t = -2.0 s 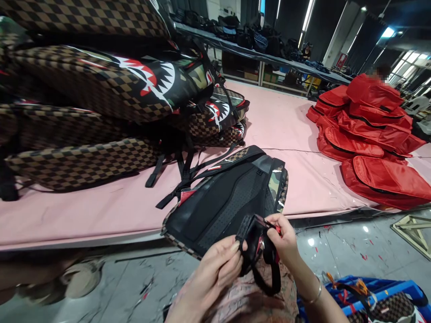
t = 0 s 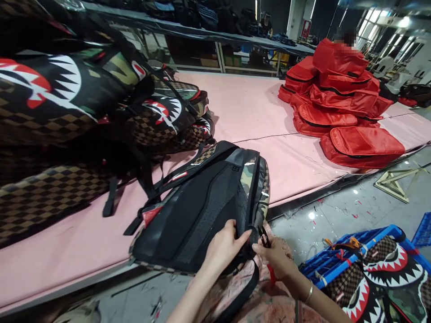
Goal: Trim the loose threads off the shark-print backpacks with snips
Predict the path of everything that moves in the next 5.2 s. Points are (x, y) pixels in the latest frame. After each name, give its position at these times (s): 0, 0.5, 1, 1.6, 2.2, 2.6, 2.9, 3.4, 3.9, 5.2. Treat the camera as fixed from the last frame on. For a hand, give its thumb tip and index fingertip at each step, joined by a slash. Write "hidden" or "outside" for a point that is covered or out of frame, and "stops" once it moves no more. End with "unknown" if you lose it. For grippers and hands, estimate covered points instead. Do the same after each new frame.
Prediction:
red-handled thread snips: (265, 242) (267, 241) (244, 237) (245, 243) (256, 231) (256, 231) (252, 238) (252, 234) (247, 225) (249, 236)
left hand: (246, 230)/(237, 225) (216, 219)/(214, 209) (215, 228)/(212, 223) (225, 234)/(220, 248) (231, 234)/(228, 244) (233, 238)/(232, 239) (234, 240)/(233, 237) (237, 241)/(236, 240) (235, 242)/(235, 238) (230, 229)/(221, 251)
right hand: (255, 246)/(260, 251) (257, 236)/(257, 241) (230, 240)/(233, 245) (236, 246)/(235, 253) (244, 235)/(244, 230) (247, 236)/(248, 225) (256, 240)/(251, 236) (252, 237)/(247, 235) (239, 231)/(237, 223) (252, 240)/(249, 232)

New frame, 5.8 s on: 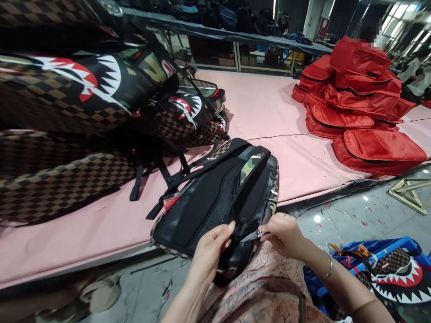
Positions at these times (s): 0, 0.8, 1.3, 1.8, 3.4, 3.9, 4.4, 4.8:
shark-print checkered backpack: (217, 203) (191, 214) (200, 199) (189, 216) (194, 215) (194, 187) (170, 196) (167, 194)
red-handled thread snips: (259, 234) (266, 190) (266, 197) (274, 197) (264, 186) (234, 208) (212, 239) (225, 222)
right hand: (262, 238)/(259, 233) (262, 191)/(265, 189) (267, 199)/(263, 199) (275, 199)/(274, 196) (256, 186)/(258, 186) (231, 189)/(231, 168) (208, 220)/(205, 198) (218, 220)/(217, 193)

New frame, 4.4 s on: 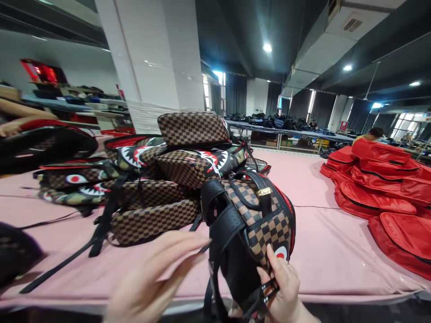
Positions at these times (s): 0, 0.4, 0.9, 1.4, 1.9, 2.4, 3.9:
shark-print checkered backpack: (251, 242) (257, 240) (260, 240) (259, 238) (258, 237) (253, 240) (245, 242)
red-handled thread snips: (268, 291) (278, 278) (295, 237) (284, 234) (281, 237) (279, 259) (260, 216)
right hand: (264, 273)/(272, 249) (272, 275)/(277, 248) (293, 242)/(290, 236) (285, 245)/(285, 235) (282, 245)/(283, 233) (272, 266)/(277, 243) (265, 220)/(266, 222)

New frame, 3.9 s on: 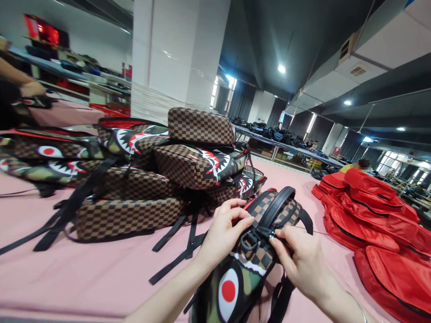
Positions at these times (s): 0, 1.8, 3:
red-handled thread snips: (271, 234) (327, 309) hidden
right hand: (276, 240)/(275, 241) (315, 291)/(312, 289) unknown

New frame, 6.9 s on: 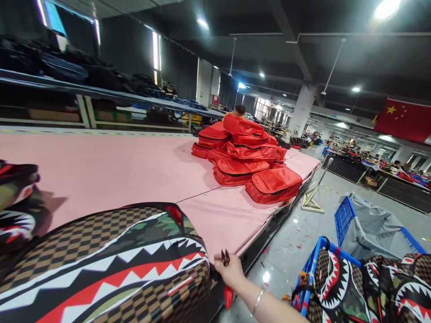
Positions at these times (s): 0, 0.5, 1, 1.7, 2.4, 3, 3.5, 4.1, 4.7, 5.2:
shark-print checkered backpack: (114, 274) outside outside outside outside outside outside outside outside outside
red-handled thread snips: (226, 262) (218, 277) (206, 277) (165, 276) (166, 275) (242, 318) (228, 305) outside outside (239, 307)
right hand: (215, 264)/(212, 258) (206, 279)/(202, 277) (198, 280)/(198, 280) (166, 280)/(166, 276) (165, 278)/(166, 276) outside (223, 300)/(218, 311) outside outside (235, 284)/(239, 309)

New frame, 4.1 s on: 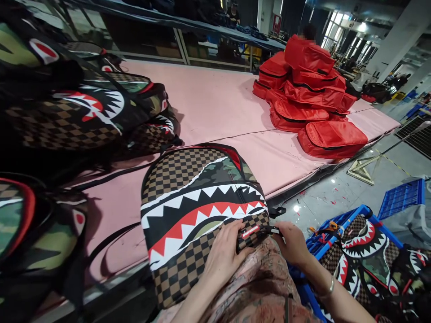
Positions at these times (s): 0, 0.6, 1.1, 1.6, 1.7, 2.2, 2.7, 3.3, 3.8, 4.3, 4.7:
red-handled thread snips: (272, 231) (269, 232) (283, 224) (279, 232) (279, 233) (275, 235) (278, 235) (274, 235) (268, 238) (268, 237) (265, 235)
left hand: (248, 246)/(245, 227) (249, 245)/(245, 229) (253, 245)/(250, 231) (266, 221)/(263, 227) (264, 218)/(261, 225) (265, 213)/(263, 222) (265, 219)/(261, 225) (252, 212)/(256, 215) (251, 213)/(256, 218) stops
right hand: (276, 235)/(273, 231) (268, 231)/(268, 236) (283, 208)/(283, 225) unknown

